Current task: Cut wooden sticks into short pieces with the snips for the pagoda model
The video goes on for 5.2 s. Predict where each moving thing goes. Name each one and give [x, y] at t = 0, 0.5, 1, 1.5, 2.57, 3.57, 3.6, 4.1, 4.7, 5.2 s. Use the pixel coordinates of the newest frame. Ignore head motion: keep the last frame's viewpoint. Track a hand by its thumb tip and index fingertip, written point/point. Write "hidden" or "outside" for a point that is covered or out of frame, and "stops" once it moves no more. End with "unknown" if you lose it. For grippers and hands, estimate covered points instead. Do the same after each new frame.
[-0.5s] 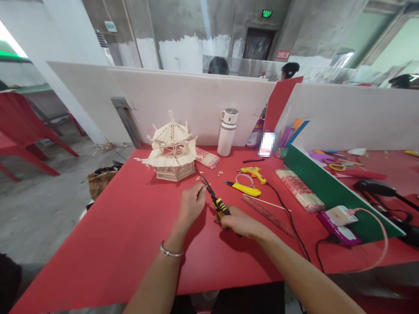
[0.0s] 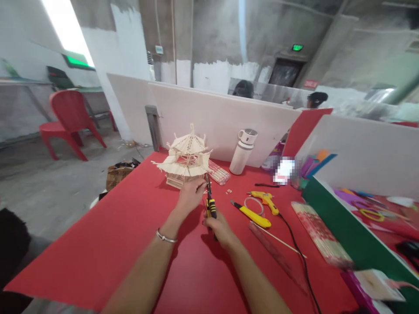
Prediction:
yellow and black snips: [210, 202] [214, 204] [215, 206] [214, 206] [215, 203] [218, 203] [217, 203] [224, 199] [229, 198] [223, 199]
short wooden stick: [203, 183] [214, 178] [216, 180] [216, 181] [219, 183] [219, 189] [215, 192] [215, 192] [210, 193] [226, 178]
left hand: [205, 184]/[203, 192] [215, 174]/[211, 187] [216, 176]/[211, 189] [216, 178]/[209, 189] [216, 178]/[213, 185] [226, 207]/[220, 201] [225, 207]/[220, 200] [201, 194]/[200, 195] [199, 194]/[199, 196] [217, 179]/[216, 178]
right hand: [206, 222]/[208, 217] [208, 224]/[211, 216] [210, 229]/[208, 220] [209, 229]/[205, 217] [208, 223]/[207, 213] [205, 225]/[206, 209] [204, 226]/[205, 209] [214, 219]/[214, 212] [218, 216]/[219, 210] [215, 220]/[216, 213]

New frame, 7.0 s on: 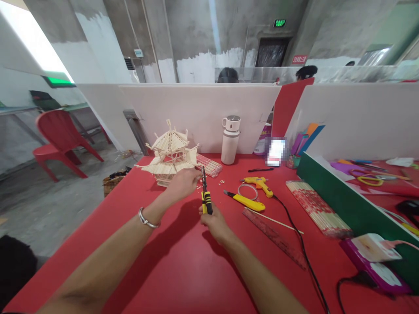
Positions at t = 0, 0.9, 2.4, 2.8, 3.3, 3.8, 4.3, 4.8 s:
yellow and black snips: [206, 196] [214, 190] [211, 191] stops
short wooden stick: [201, 176] [212, 175] [188, 188] [198, 169] [202, 167] [204, 169] stops
left hand: [197, 178]/[199, 183] [217, 206]/[212, 193] [189, 182]/[194, 178] [205, 169]/[204, 180] [207, 169]/[206, 175] [208, 170]/[206, 178] stops
right hand: [203, 221]/[203, 211] [204, 200]/[204, 201] [204, 204]/[208, 196] [206, 213]/[205, 203] [206, 214]/[203, 203] [206, 214]/[204, 203] [207, 214]/[204, 204] [207, 214]/[205, 206]

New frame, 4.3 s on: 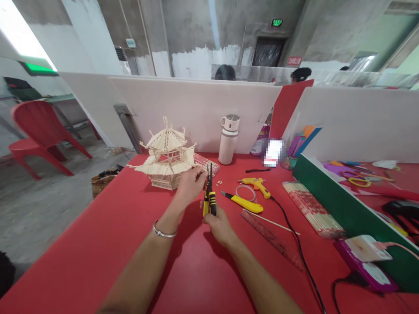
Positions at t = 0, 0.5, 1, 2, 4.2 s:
short wooden stick: [206, 173] [206, 172] [205, 173] [203, 174] [210, 180]
left hand: [207, 173]/[206, 181] [207, 174]/[205, 181] [205, 175]/[202, 183] [203, 176]/[198, 184] [221, 224]/[210, 197]

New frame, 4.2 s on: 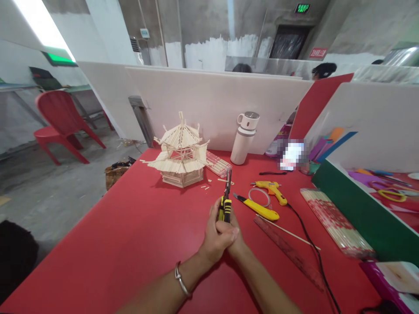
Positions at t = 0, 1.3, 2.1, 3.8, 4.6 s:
yellow and black snips: [226, 202] [218, 204] stops
short wooden stick: [224, 181] [215, 178] [214, 178] hidden hidden
left hand: [236, 230]/[224, 198] [221, 174]/[215, 185] [219, 170]/[210, 185] unknown
right hand: [217, 217]/[214, 205] [213, 231]/[211, 212] [212, 234]/[208, 218] [222, 242]/[204, 215] [228, 227]/[213, 209]

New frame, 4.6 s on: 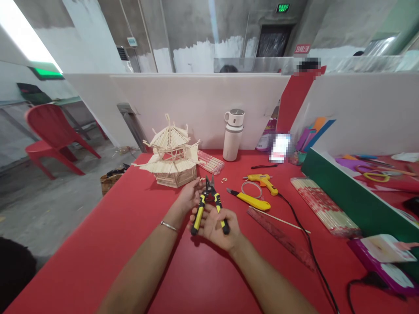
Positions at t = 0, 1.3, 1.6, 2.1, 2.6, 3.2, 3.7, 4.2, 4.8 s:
left hand: [202, 178]/[205, 183] [192, 187]/[195, 186] stops
right hand: [218, 219]/[204, 204] [207, 234]/[201, 219] [207, 234]/[201, 218] [206, 235]/[201, 218] [208, 233]/[202, 217] [208, 234]/[202, 217] [207, 234]/[201, 215] stops

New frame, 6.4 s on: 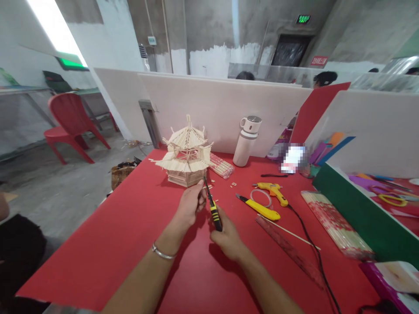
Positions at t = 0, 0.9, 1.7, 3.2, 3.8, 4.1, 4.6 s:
right hand: [215, 235]/[209, 214] [215, 230]/[215, 202] [215, 231]/[215, 203] [213, 240]/[210, 224] [214, 234]/[211, 210] [219, 226]/[221, 202] [214, 234]/[211, 210]

